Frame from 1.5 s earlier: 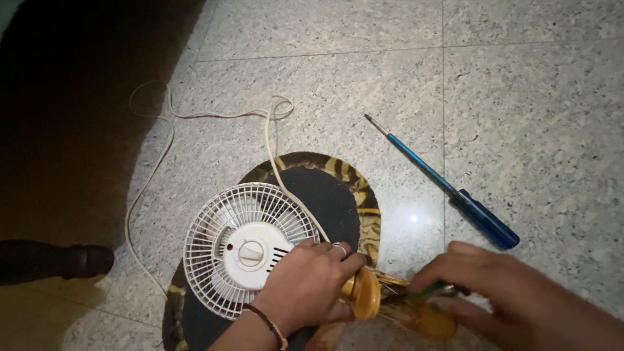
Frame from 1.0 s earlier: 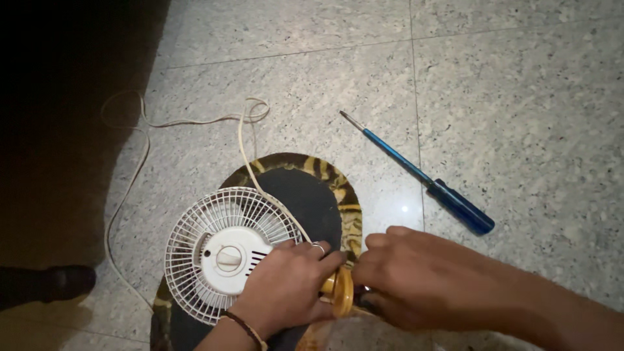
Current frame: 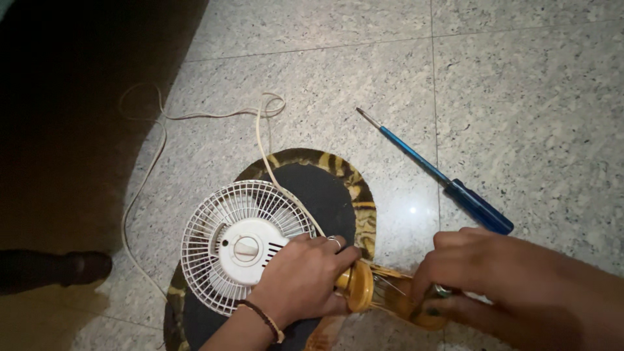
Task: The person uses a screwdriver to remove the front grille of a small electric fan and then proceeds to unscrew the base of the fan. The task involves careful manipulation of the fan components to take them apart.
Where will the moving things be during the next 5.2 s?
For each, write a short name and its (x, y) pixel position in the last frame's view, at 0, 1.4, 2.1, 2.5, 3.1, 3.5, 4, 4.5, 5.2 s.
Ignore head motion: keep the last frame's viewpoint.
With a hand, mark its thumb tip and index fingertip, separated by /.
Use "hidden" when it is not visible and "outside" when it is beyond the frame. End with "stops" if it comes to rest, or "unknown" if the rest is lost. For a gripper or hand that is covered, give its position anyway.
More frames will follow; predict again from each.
small green screwdriver: (434, 295) (450, 262) (458, 238) (465, 182) (402, 208) (418, 203) (420, 191) (427, 176) (430, 193)
left hand: (352, 306)/(353, 256) (363, 291)/(345, 245) (365, 284)/(346, 243) (367, 288)/(348, 249) (368, 291)/(350, 255) (364, 298)/(353, 249) (372, 292)/(347, 244) (367, 263)/(348, 224) (364, 264)/(338, 231)
right hand: (428, 314)/(417, 311) (453, 283)/(438, 270) (476, 241)/(454, 235) (492, 166)/(478, 171) (409, 212)/(399, 204) (430, 207)/(424, 203) (431, 199)/(425, 194) (442, 169)/(434, 169) (425, 186)/(434, 184)

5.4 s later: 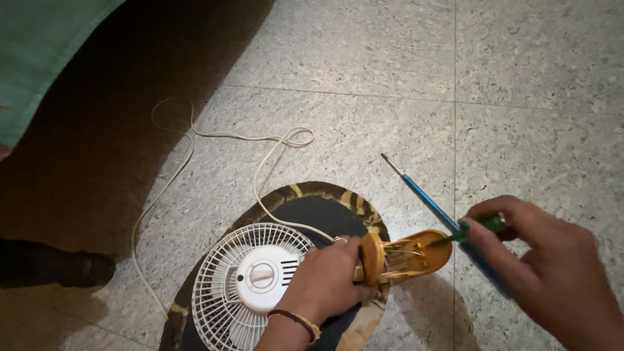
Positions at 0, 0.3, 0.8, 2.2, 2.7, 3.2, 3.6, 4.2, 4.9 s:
small green screwdriver: (465, 233) (468, 236) (450, 237) (430, 249) (421, 260) (427, 251) (423, 257) (430, 252) (429, 235)
left hand: (373, 296)/(359, 255) (373, 298)/(363, 249) (369, 303)/(362, 256) (375, 307)/(366, 259) (378, 308)/(367, 260) (378, 306)/(363, 260) (379, 305)/(364, 259) (377, 313)/(365, 270) (378, 317)/(367, 270)
right hand: (468, 225)/(470, 220) (466, 232)/(471, 231) (444, 232)/(451, 233) (439, 252)/(438, 246) (423, 259)/(421, 255) (432, 251)/(425, 246) (424, 258)/(420, 251) (445, 254)/(435, 251) (420, 214)/(409, 227)

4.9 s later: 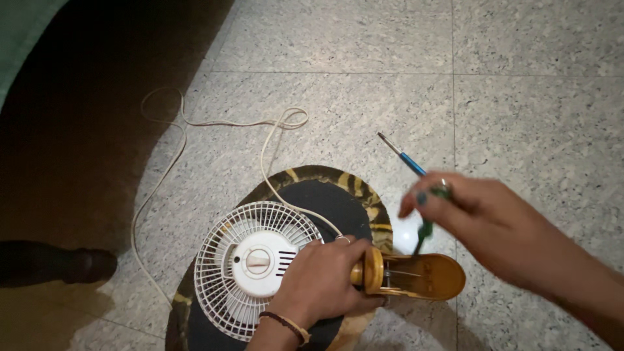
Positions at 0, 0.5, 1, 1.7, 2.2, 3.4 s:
small green screwdriver: (428, 220) (434, 244) (436, 280) (436, 282) (434, 286) (460, 226)
left hand: (380, 307)/(366, 259) (378, 309)/(367, 263) (360, 315)/(375, 278) (371, 319)/(370, 270) (367, 322)/(366, 270) (373, 313)/(361, 266)
right hand: (417, 199)/(406, 214) (429, 240)/(434, 246) (435, 281)/(432, 275) (429, 297)/(422, 286) (421, 295)/(423, 300) (394, 289)/(400, 281)

